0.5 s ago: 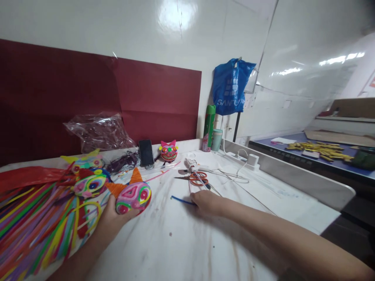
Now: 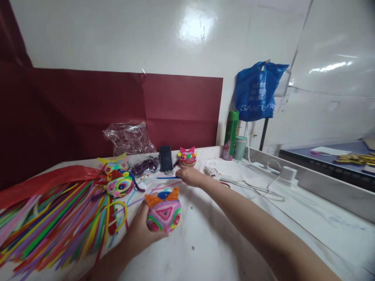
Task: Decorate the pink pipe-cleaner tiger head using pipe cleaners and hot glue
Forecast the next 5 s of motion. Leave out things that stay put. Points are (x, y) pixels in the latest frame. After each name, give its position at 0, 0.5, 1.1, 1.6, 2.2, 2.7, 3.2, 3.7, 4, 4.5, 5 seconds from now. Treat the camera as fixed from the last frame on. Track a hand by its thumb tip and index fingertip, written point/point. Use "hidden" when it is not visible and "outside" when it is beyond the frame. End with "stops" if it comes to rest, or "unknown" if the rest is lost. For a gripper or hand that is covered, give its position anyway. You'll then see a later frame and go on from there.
pink tiger head with orange ears: (163, 214) (157, 204) (161, 205) (159, 201) (159, 202) (159, 203) (161, 196) stops
short blue pipe cleaner: (173, 178) (180, 182) stops
left hand: (166, 228)/(156, 203) (159, 216)/(149, 196) (157, 211)/(151, 192) (161, 214)/(146, 192) (158, 212)/(142, 188) (153, 208)/(144, 194) (158, 208)/(148, 190) (140, 202)/(142, 203) (138, 201)/(140, 208) (158, 218)/(159, 227) (165, 230)/(162, 239)
right hand: (183, 178)/(178, 180) (165, 213)/(163, 189) (168, 215)/(165, 192) (167, 213)/(166, 189) (167, 214)/(168, 188) (168, 214)/(168, 190) (167, 204)/(169, 185) (176, 190)/(180, 192) (179, 187)/(183, 194) (186, 180)/(186, 184) (175, 183)/(174, 185)

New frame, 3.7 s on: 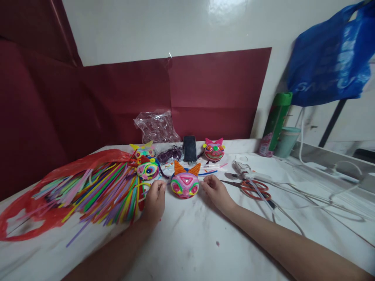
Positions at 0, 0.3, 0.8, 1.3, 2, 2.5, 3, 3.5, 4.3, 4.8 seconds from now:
short blue pipe cleaner: (207, 173) (207, 173) (205, 174) (207, 175) (212, 177) (190, 193) (197, 186) (133, 185) (143, 186) (143, 186)
left hand: (164, 185)/(166, 187) (163, 185)/(165, 191) (182, 204)/(182, 212) (188, 217)/(184, 224) (188, 214)/(188, 219) (193, 198)/(194, 202) (181, 222)/(177, 226) (130, 196)/(130, 204) (92, 200)/(94, 202) (90, 204)/(94, 205)
right hand: (201, 180)/(204, 183) (204, 177)/(208, 185) (212, 171)/(211, 175) (199, 172)/(198, 175) (211, 168)/(211, 175) (192, 188)/(188, 192) (200, 175)/(201, 176) (219, 157)/(221, 160) (207, 170)/(208, 172) (202, 175)/(203, 177)

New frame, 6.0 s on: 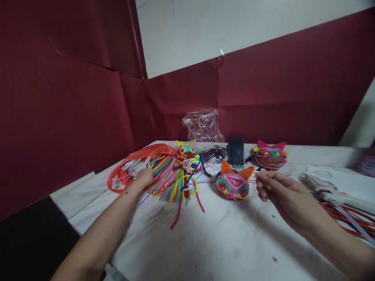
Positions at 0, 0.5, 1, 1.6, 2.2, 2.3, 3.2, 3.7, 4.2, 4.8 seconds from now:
long blue pipe cleaner: hidden (154, 166) (194, 196) (243, 220) (235, 199) (236, 197) (232, 202) (230, 204) (230, 207) (255, 181)
left hand: (156, 178)/(154, 174) (155, 173)/(154, 176) (195, 235)/(194, 239) (227, 198)/(229, 199) (226, 211)/(226, 221) (226, 211)/(225, 221) (223, 211)/(225, 214) (229, 207)/(226, 213) (226, 209)/(226, 215) (216, 197)/(215, 202)
right hand: (259, 175)/(258, 180) (259, 176)/(257, 181) (229, 210)/(229, 223) (237, 212)/(238, 228) (238, 194)/(238, 200) (238, 195)/(239, 202) (238, 194)/(238, 197) (231, 203)/(229, 202) (231, 203)/(230, 208) (292, 159)/(294, 165)

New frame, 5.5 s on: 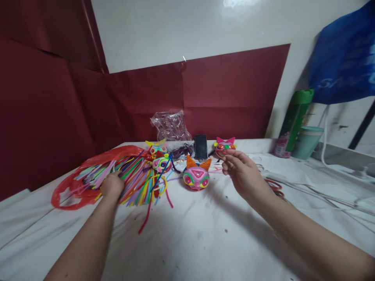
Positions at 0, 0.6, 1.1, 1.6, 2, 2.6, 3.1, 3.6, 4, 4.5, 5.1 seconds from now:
short blue pipe cleaner: (161, 173) (161, 173) (161, 173) (161, 173) (161, 173) (161, 173) (163, 179) (162, 175) (162, 177) (161, 177) (143, 176)
left hand: (122, 181)/(123, 173) (124, 174)/(126, 172) (135, 182)/(136, 187) (138, 182)/(136, 179) (145, 181)/(143, 185) (146, 186)/(150, 186) (152, 189)/(156, 193) (152, 185)/(156, 187) (151, 186)/(153, 188) (152, 185)/(151, 185) (133, 177)/(133, 176)
right hand: (225, 156)/(228, 152) (220, 160)/(223, 157) (220, 160)/(222, 158) (217, 164)/(219, 161) (216, 165)/(219, 161) (216, 165)/(218, 162) (214, 165)/(216, 163) (212, 168)/(213, 166) (211, 170)/(212, 168) (209, 172)/(210, 171) (209, 172)/(210, 171)

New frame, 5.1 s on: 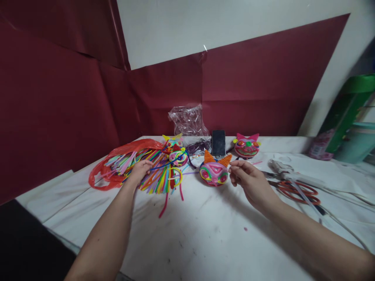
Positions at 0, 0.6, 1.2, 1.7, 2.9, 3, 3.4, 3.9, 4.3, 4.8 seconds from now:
multicolored tiger head with red ears: (178, 158) (178, 158) (178, 158) hidden (183, 152) (183, 149) (178, 146) (180, 147) (175, 145) (177, 145)
left hand: (153, 166)/(152, 165) (146, 164)/(146, 164) (164, 179)/(162, 180) unknown
right hand: (231, 166)/(231, 166) (230, 167)/(231, 166) (228, 168)/(229, 168) (221, 175)/(221, 176) (218, 175)/(218, 179) (218, 174)/(218, 179) (216, 176)/(216, 182) (216, 176)/(217, 182) (218, 174)/(217, 179) (215, 179)/(216, 182)

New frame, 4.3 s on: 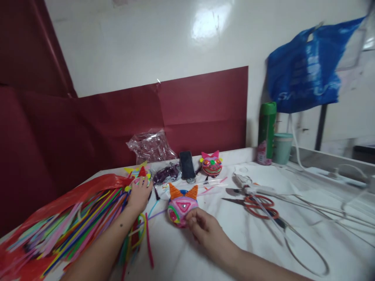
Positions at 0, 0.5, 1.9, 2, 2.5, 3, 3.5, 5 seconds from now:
multicolored tiger head with red ears: (141, 180) (142, 181) (139, 190) stops
right hand: (187, 218)/(188, 223) (185, 226)/(188, 230) (179, 259)/(191, 264) (179, 259)/(191, 264) (180, 259)/(192, 266) (181, 258)/(191, 265) (180, 259)/(191, 264) (181, 262)/(192, 268)

